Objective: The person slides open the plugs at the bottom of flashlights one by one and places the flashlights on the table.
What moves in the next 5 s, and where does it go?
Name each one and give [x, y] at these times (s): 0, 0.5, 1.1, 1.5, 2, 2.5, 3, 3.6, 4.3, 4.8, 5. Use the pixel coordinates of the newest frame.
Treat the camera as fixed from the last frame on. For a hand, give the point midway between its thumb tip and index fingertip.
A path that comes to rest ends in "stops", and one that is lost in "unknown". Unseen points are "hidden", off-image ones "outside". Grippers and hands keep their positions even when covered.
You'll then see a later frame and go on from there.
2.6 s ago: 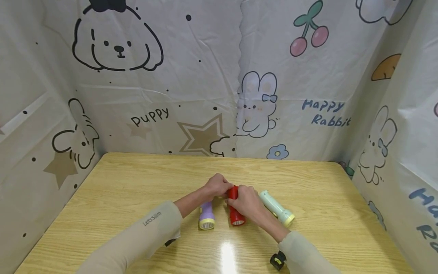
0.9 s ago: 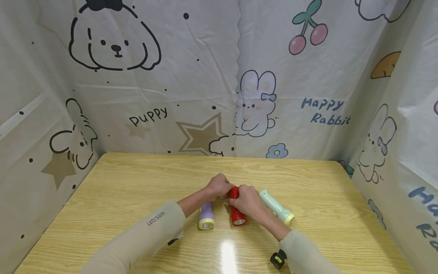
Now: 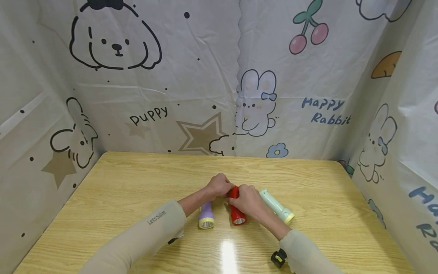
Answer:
right hand: [227, 198] [227, 199] [230, 195] [236, 187] [241, 186] [247, 185] [253, 184] [258, 195] [263, 201] stops

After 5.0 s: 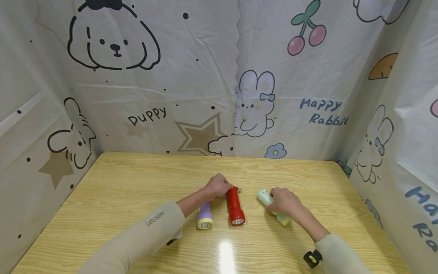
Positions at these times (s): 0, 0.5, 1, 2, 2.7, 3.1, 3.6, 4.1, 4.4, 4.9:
mint green flashlight: [274, 208] [273, 207] [274, 207] [273, 198] [272, 193] [272, 191] [271, 190] [269, 187] stops
left hand: [227, 186] [226, 186] [226, 186] [226, 185] [227, 182] [227, 177] [231, 174] [233, 171] [235, 169] [238, 167]
right hand: [262, 202] [261, 200] [261, 199] [262, 188] [261, 183] [260, 181] [259, 179] [256, 178] stops

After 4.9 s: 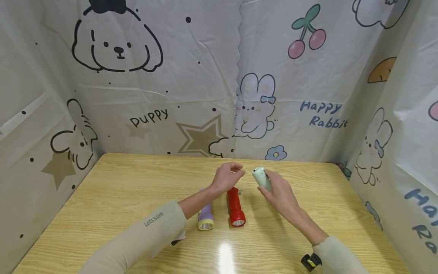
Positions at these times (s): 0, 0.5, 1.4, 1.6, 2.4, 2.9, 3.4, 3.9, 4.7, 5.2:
left hand: [239, 168] [244, 168] [247, 168] [248, 168] [248, 167] [246, 165] stops

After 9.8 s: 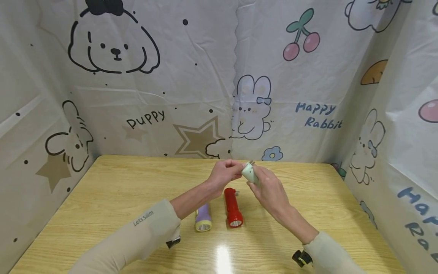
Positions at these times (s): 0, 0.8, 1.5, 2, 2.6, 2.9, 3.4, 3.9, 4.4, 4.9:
mint green flashlight: [258, 183] [256, 184] [256, 185] [257, 186] [257, 187] [257, 187] [256, 188] [257, 190] [257, 192] [258, 195]
left hand: [239, 165] [238, 166] [238, 167] [239, 167] [241, 168] [242, 168] [242, 169] [243, 172] [243, 174] [244, 178]
right hand: [243, 175] [242, 176] [241, 177] [243, 178] [244, 178] [244, 179] [244, 181] [245, 184] [244, 185] [247, 189]

